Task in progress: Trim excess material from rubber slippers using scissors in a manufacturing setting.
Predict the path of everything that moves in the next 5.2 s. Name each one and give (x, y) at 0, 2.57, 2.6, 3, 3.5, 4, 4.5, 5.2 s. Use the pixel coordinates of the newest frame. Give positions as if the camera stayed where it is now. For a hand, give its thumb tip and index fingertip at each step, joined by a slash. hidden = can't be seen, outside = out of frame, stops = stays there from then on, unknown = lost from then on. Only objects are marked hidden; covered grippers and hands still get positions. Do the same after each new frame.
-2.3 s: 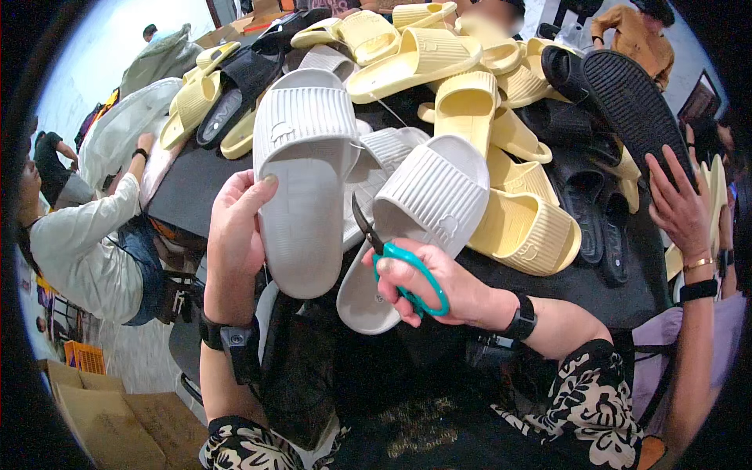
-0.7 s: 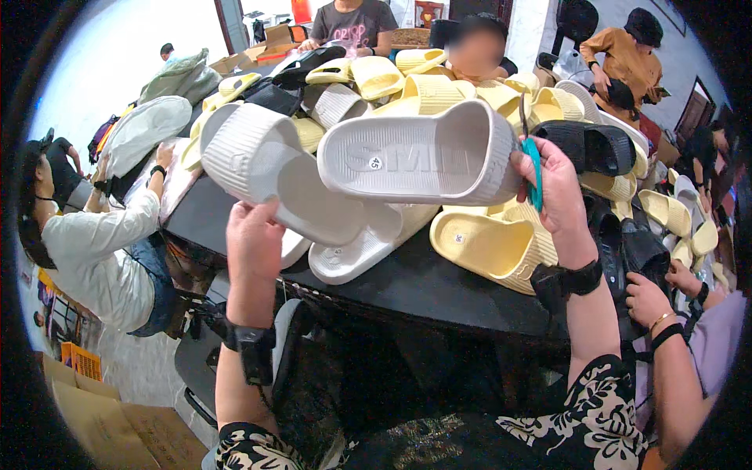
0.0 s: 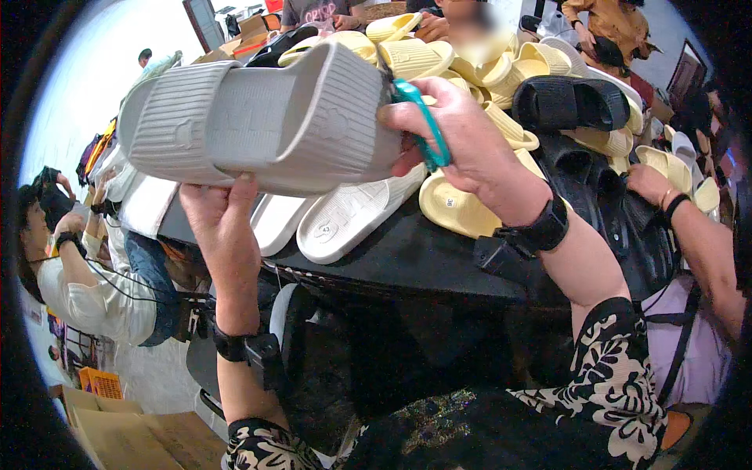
teal-handled scissors: (411, 112) (535, 193) (535, 191) (583, 193) (632, 204) (626, 171) (613, 158) (576, 143)
light gray ribbed slipper: (206, 129) (338, 161) (337, 161) (322, 129) outside (541, 4) (642, 199) (642, 199)
light gray ribbed slipper: (305, 123) (414, 206) (414, 206) (436, 166) (573, 50) (612, 90) (667, 198) (667, 198)
light gray ribbed slipper: (356, 214) (356, 214) (356, 214) (457, 254) (516, 91) (560, 97) (511, 36) (513, 80)
light gray ribbed slipper: (276, 221) (276, 221) (276, 221) (389, 235) (504, 128) (567, 121) (474, 86) (467, 85)
left hand: (247, 175)/(217, 156) (344, 188)/(353, 196) (343, 190)/(353, 196) (346, 168)/(358, 160) (494, 29)/(488, 25) (578, 46)/(536, 12) (543, 96)/(494, 39) (492, 133)/(492, 103)
right hand: (384, 111)/(387, 98) (523, 207)/(519, 178) (523, 206)/(519, 176) (558, 204)/(564, 163) (624, 205)/(620, 171) (622, 179)/(602, 140) (621, 157)/(589, 126) (581, 121)/(557, 104)

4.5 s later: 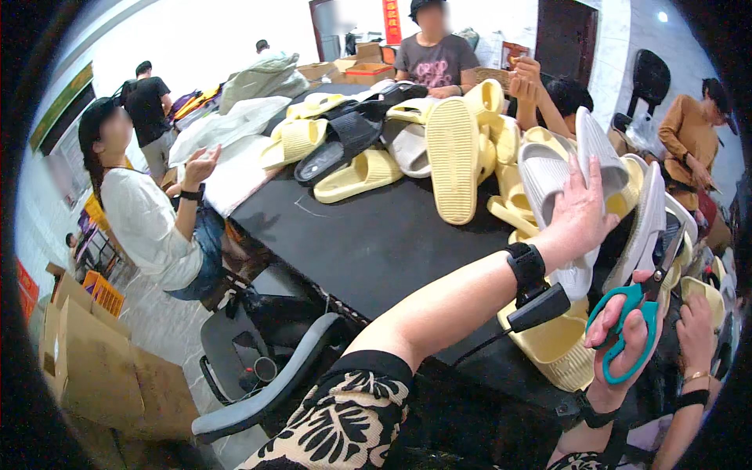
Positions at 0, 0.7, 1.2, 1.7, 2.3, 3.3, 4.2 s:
teal-handled scissors: (638, 305) (615, 282) (530, 274) (540, 284) (577, 281) (538, 288) (535, 284)
light gray ribbed slipper: (599, 159) (588, 205) (564, 246) stops
light gray ribbed slipper: (552, 206) (546, 206) (535, 247) stops
yellow ribbed slipper: hidden hidden hidden hidden (454, 102) (423, 112) (419, 152)
yellow ribbed slipper: hidden hidden hidden hidden (461, 137) (461, 137) (478, 165)
yellow ribbed slipper: (452, 159) (452, 159) (452, 159) (489, 163) (540, 174) (494, 139) (494, 139)
left hand: (611, 223)/(584, 157) (556, 249)/(564, 222) (433, 149)/(416, 130) (481, 136)/(484, 138) (589, 168)/(592, 165) (422, 140)/(422, 137) (418, 138)/(417, 147)
right hand: (641, 309)/(632, 269) (623, 267)/(614, 241) (516, 283)/(518, 256) (523, 294)/(526, 267) (565, 287)/(565, 259) (522, 297)/(530, 258) (524, 287)/(524, 256)

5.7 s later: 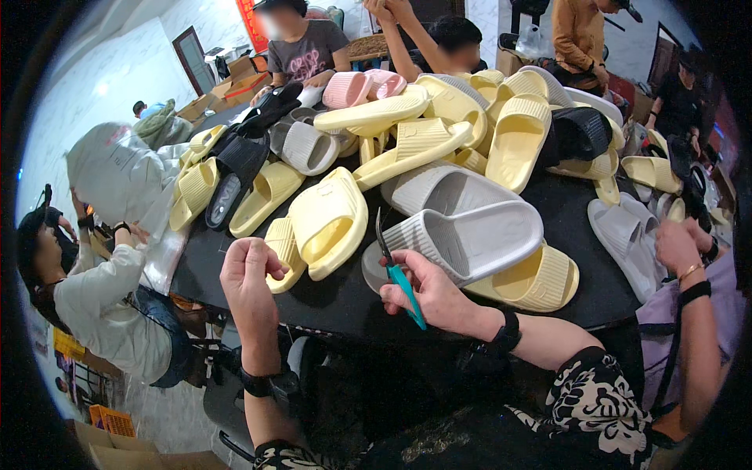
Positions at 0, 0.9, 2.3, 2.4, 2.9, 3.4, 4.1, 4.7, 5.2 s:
teal-handled scissors: (396, 273) (423, 223) (396, 296) (396, 295) (397, 296) (406, 276) (423, 268) stops
yellow ribbed slipper: (283, 249) (309, 240) (317, 240) (318, 242) (313, 267) (313, 267) (313, 267) (313, 267) (329, 286)
yellow ribbed slipper: (329, 221) (367, 241) (367, 241) (367, 241) (367, 241) (367, 241) (367, 241) (367, 245) (349, 225)
left hand: (256, 240)/(266, 249) (315, 256)/(316, 268) (323, 252)/(329, 266) (325, 257)/(330, 269) (297, 279)/(303, 290) (348, 418)/(341, 419) (341, 374)/(333, 350) (358, 246)/(355, 214) (331, 239)/(330, 243)
right hand: (384, 291)/(382, 267) (416, 223)/(405, 209) (395, 285)/(371, 308) (392, 283)/(372, 308) (391, 288)/(372, 309) (405, 258)/(382, 279) (422, 247)/(401, 262) (422, 254)/(397, 267) (426, 263)/(396, 272)

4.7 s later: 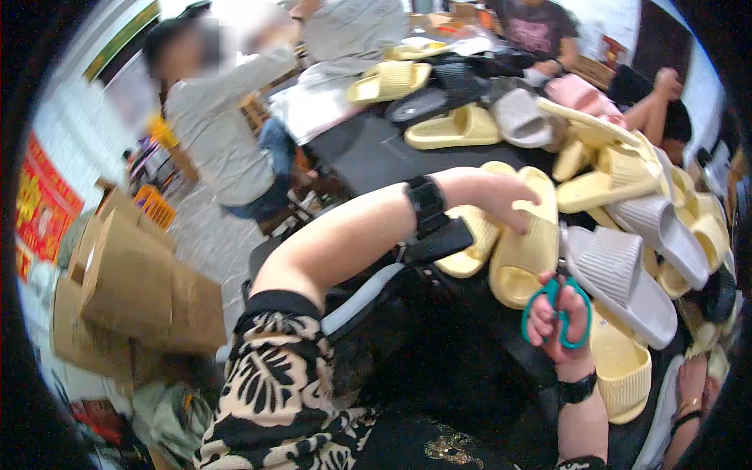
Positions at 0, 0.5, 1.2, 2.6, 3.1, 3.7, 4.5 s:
teal-handled scissors: (558, 294) (567, 293) (540, 287) (545, 280) (546, 285) (551, 282) (561, 277)
yellow ribbed slipper: (472, 233) (477, 244) (477, 166) (502, 188) (507, 191) (523, 193) (527, 192)
yellow ribbed slipper: (526, 239) (531, 210) (514, 232) (516, 265) stops
left hand: (521, 233)/(534, 205) (509, 208)/(501, 211) (473, 204)/(475, 178) (491, 249)/(495, 210) (501, 267)/(506, 234) (505, 266)/(515, 226) (509, 268)/(516, 225)
right hand: (573, 283)/(543, 276) (578, 293)/(546, 280) (523, 300)/(542, 268) (533, 291)/(552, 264) (539, 293)/(557, 267) (545, 288)/(565, 261) (554, 283)/(571, 258)

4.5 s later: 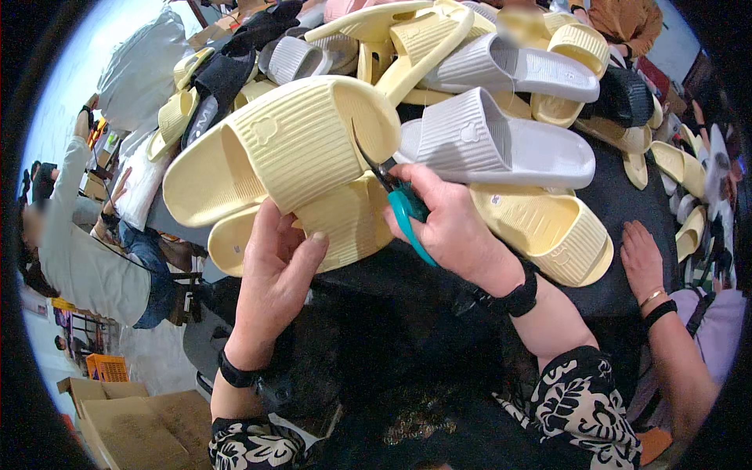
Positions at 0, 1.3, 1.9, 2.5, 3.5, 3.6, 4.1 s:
teal-handled scissors: (397, 197) (401, 209) (465, 144) (480, 147) (428, 185) (427, 184) (433, 181)
yellow ribbed slipper: (284, 147) (250, 154) (239, 204) (277, 263) (267, 238) (266, 238) (247, 228)
yellow ribbed slipper: (329, 229) (337, 257) (326, 206) (369, 186) (337, 201) (336, 201) (326, 196)
left hand: (320, 234)/(302, 185) (224, 188)/(242, 179) (230, 235)/(210, 239) (285, 254)/(283, 214) (206, 201)/(214, 192) (204, 201)/(212, 192) (180, 199)/(187, 189)
right hand: (393, 209)/(395, 170) (386, 219)/(394, 184) (441, 147)/(448, 122) (463, 151)/(479, 120) (410, 193)/(419, 167) (409, 194)/(417, 168) (412, 185)/(420, 161)

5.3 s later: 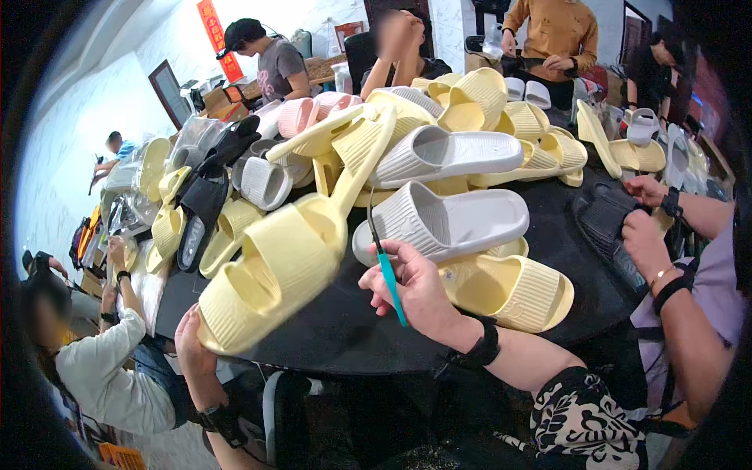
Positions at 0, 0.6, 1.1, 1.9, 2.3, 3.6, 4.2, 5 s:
teal-handled scissors: (384, 261) (378, 296) (417, 265) (413, 262) (420, 255) (364, 309) (403, 332) (371, 300)
yellow ribbed slipper: (249, 300) (291, 158) (441, 143) (522, 221) stops
yellow ribbed slipper: (294, 247) (332, 96) (483, 117) (530, 163) stops
yellow ribbed slipper: (315, 133) (315, 133) (315, 133) (330, 129) (336, 105) (461, 116) stops
left hand: (195, 311)/(204, 301) (241, 204)/(252, 189) (385, 141)/(391, 140) (304, 163)/(295, 140) (337, 144)/(324, 147) (366, 112)/(365, 101) (401, 231)/(435, 199) (483, 301)/(545, 257)
right hand: (372, 274)/(372, 249) (364, 308)/(357, 275) (394, 279)/(390, 245) (391, 276)/(386, 250) (406, 264)/(392, 246) (354, 319)/(347, 317) (376, 310)/(366, 312) (362, 310)/(359, 306)

